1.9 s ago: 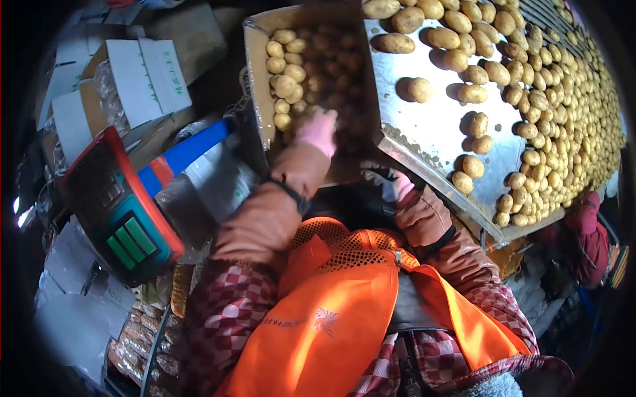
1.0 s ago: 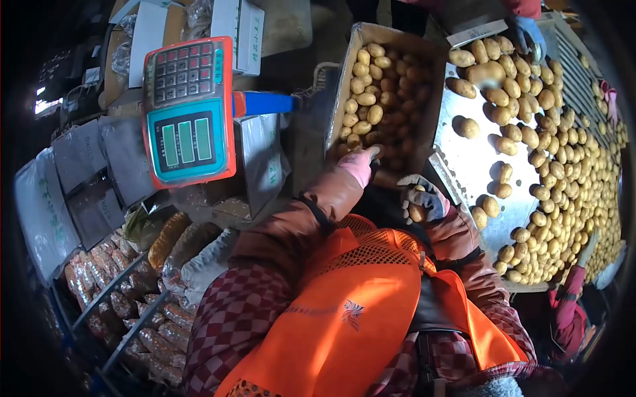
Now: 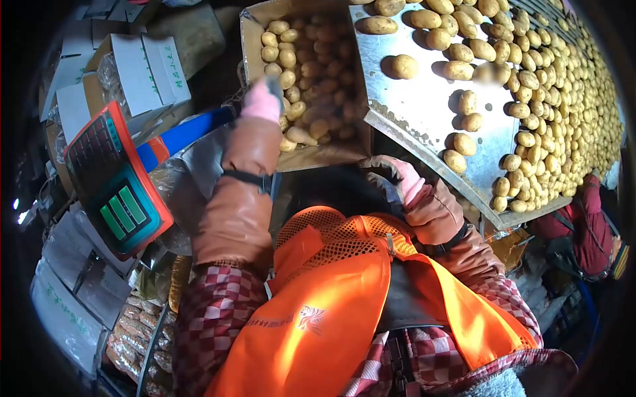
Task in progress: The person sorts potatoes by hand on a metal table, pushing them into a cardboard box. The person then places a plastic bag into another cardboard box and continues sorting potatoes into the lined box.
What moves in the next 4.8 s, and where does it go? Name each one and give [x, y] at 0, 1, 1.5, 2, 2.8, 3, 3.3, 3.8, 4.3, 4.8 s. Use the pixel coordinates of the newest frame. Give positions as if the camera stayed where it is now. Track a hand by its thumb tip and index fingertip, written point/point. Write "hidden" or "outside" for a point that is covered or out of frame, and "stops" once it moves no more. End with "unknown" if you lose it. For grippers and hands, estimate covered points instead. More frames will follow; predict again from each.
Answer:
pair of yellow potatoes: hidden [364, 171] [351, 176] [529, 121] hidden hidden hidden hidden hidden hidden
pair of round potatoes: hidden hidden hidden hidden hidden hidden hidden [356, 145] [443, 145] hidden
left hand: [281, 88]/[282, 79] [313, 100]/[312, 89] [305, 133]/[300, 128] [260, 134]/[254, 130] [321, 90]/[321, 78] [326, 45]/[322, 36] [321, 48]/[320, 34] [362, 154]/[342, 122] [287, 141]/[283, 129] [297, 133]/[298, 124]
right hand: [370, 179]/[365, 167] [360, 146]/[348, 151] [349, 162]/[329, 146] [534, 101]/[534, 84] [365, 176]/[362, 153] [373, 177]/[373, 156] [373, 181]/[368, 159] [364, 128]/[342, 131] [465, 124]/[432, 108] [439, 171]/[413, 156]

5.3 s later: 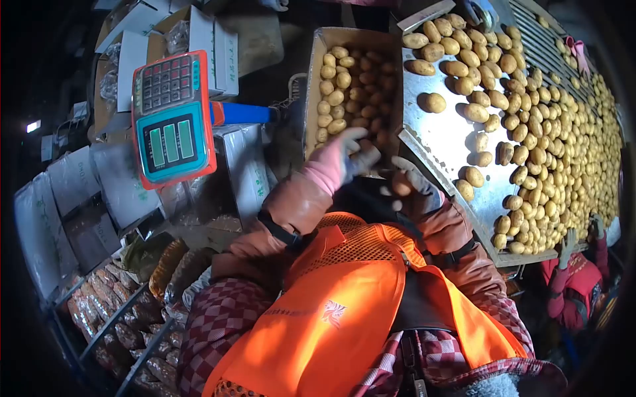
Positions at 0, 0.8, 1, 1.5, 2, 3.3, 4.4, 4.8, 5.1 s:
white cardboard box of potatoes: [356, 99] [356, 99] [356, 99] [356, 99] [347, 110] [298, 5] [298, 5] [298, 5] hidden
clear plastic liner: hidden [301, 103] [338, 83] [343, 95] [343, 126] [290, 127] hidden hidden hidden
plastic-lined white cardboard box: [234, 174] [234, 174] [234, 174] [234, 174] [234, 174] [235, 215] [337, 99] [342, 97] [358, 90]
left hand: [360, 150]/[357, 135] [315, 133]/[317, 131] [341, 124]/[348, 123] [344, 169]/[349, 143] [324, 160]/[318, 148] [239, 266]/[238, 265] [368, 152]/[358, 140] [317, 135]/[303, 116] [337, 129]/[326, 107]
right hand: [419, 175]/[397, 164] [396, 184]/[402, 182] [389, 176]/[394, 178] [357, 186]/[353, 183] [451, 181]/[456, 168] [249, 224]/[232, 184] [480, 202]/[494, 194] [482, 204]/[494, 194] [487, 192]/[499, 179]

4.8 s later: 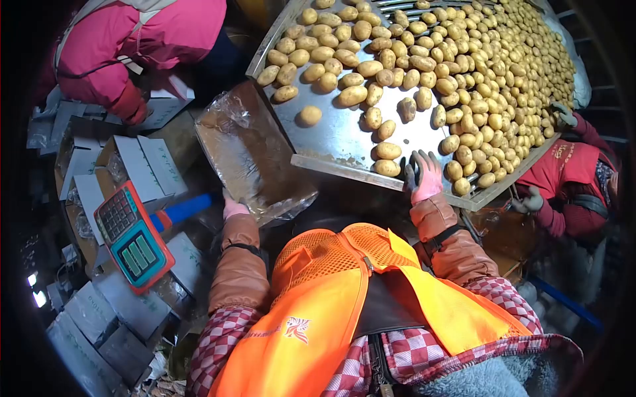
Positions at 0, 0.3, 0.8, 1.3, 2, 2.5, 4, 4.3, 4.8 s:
plastic-lined white cardboard box: [253, 154] [260, 141] [253, 110] stops
round yellow potato: [310, 115] [310, 115] [311, 115] [333, 92] hidden hidden hidden hidden hidden
left hand: [246, 197]/[228, 187] [257, 184]/[241, 171] [301, 134]/[303, 106] [344, 96]/[342, 83] [350, 96]/[352, 82] [356, 124]/[357, 108] [375, 57]/[378, 42] [317, 90]/[317, 74] [366, 96]/[377, 76]
right hand: [410, 169]/[415, 153] [406, 156]/[409, 136] [383, 107]/[386, 94] [425, 120]/[416, 108] [509, 195]/[515, 193] [408, 121]/[416, 99] [451, 112]/[449, 101] [468, 153]/[482, 139] [443, 119]/[442, 107]

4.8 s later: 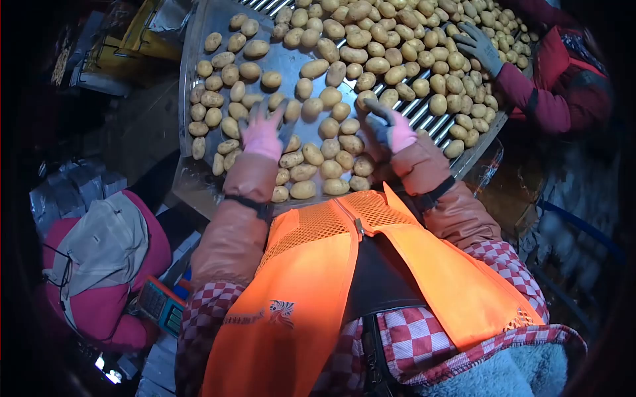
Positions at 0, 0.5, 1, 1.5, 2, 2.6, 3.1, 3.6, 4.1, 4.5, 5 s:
handful of small potatoes: hidden [380, 129] [372, 132] [369, 166] hidden hidden hidden hidden hidden hidden hidden
handful of large potatoes: hidden hidden hidden hidden hidden hidden hidden [354, 51] [355, 51] [322, 38] [374, 96]
left hand: [283, 132]/[285, 106] [303, 165]/[303, 146] [336, 173]/[344, 159] [363, 167]/[357, 150] [270, 113]/[258, 99] [308, 186]/[315, 167] [239, 152]/[235, 135] [329, 59]/[331, 41] [278, 88]/[279, 76] [287, 97]/[279, 84] [336, 96]/[328, 72]
right hand: [368, 122]/[367, 104] [381, 150]/[383, 132] [375, 142]/[378, 117] [395, 160]/[376, 157] [464, 225]/[469, 218] [379, 138]/[399, 112] [380, 78]/[399, 55] [359, 75]/[356, 60] [340, 58]/[343, 51] [320, 39]/[327, 32] [387, 84]/[371, 77]

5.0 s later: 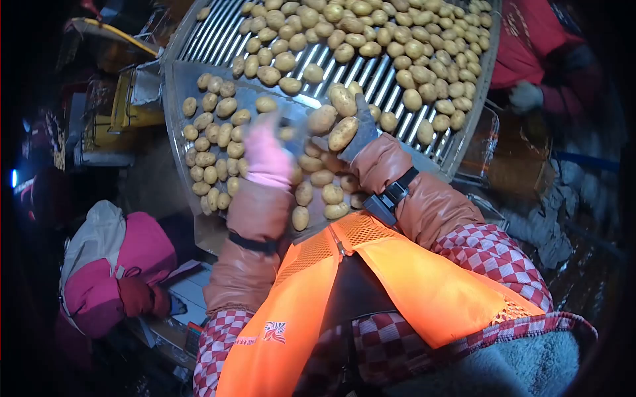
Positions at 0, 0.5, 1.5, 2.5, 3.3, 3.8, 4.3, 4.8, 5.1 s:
handful of large potatoes: [336, 117] [456, 154] hidden hidden hidden hidden hidden hidden hidden
handful of small yellow potatoes: hidden hidden hidden [337, 184] [358, 200] [475, 213] hidden hidden hidden
left hand: [299, 130]/[285, 111] [290, 166]/[273, 145] [250, 179]/[248, 165] [264, 202]/[259, 195] [304, 176]/[293, 164] [234, 152]/[232, 148] [287, 194]/[270, 174] [263, 207]/[252, 191] [270, 145]/[255, 126]
right hand: [344, 102]/[329, 100] [473, 140]/[464, 137] [316, 204]/[304, 172] [342, 171]/[334, 164] [349, 188]/[328, 171] [485, 205]/[473, 186] [383, 161]/[384, 143] [282, 162]/[276, 134] [306, 206]/[292, 194]

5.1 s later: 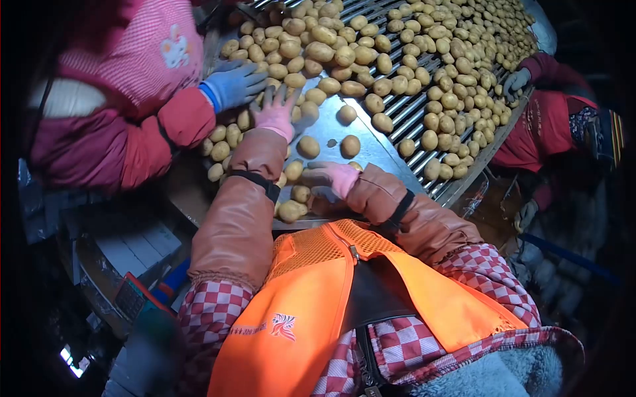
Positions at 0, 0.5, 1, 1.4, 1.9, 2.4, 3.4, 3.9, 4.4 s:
handful of yellow potatoes: hidden hidden [311, 118] [336, 117] [357, 84] hidden hidden hidden [377, 148]
left hand: [303, 118]/[297, 94] [288, 178]/[282, 162] [247, 163]/[237, 150] [324, 63]/[307, 46] [278, 173]/[283, 156] [286, 195]/[291, 176] [286, 179]/[283, 161] [245, 180]/[248, 164] [300, 150]/[304, 142]
right hand: [316, 189]/[305, 173] [353, 115]/[346, 102] [322, 130]/[307, 115] [339, 109]/[330, 105] [364, 95]/[356, 78] [337, 162]/[325, 131] [377, 197]/[387, 167] [359, 149]/[349, 130] [367, 145]/[362, 135]

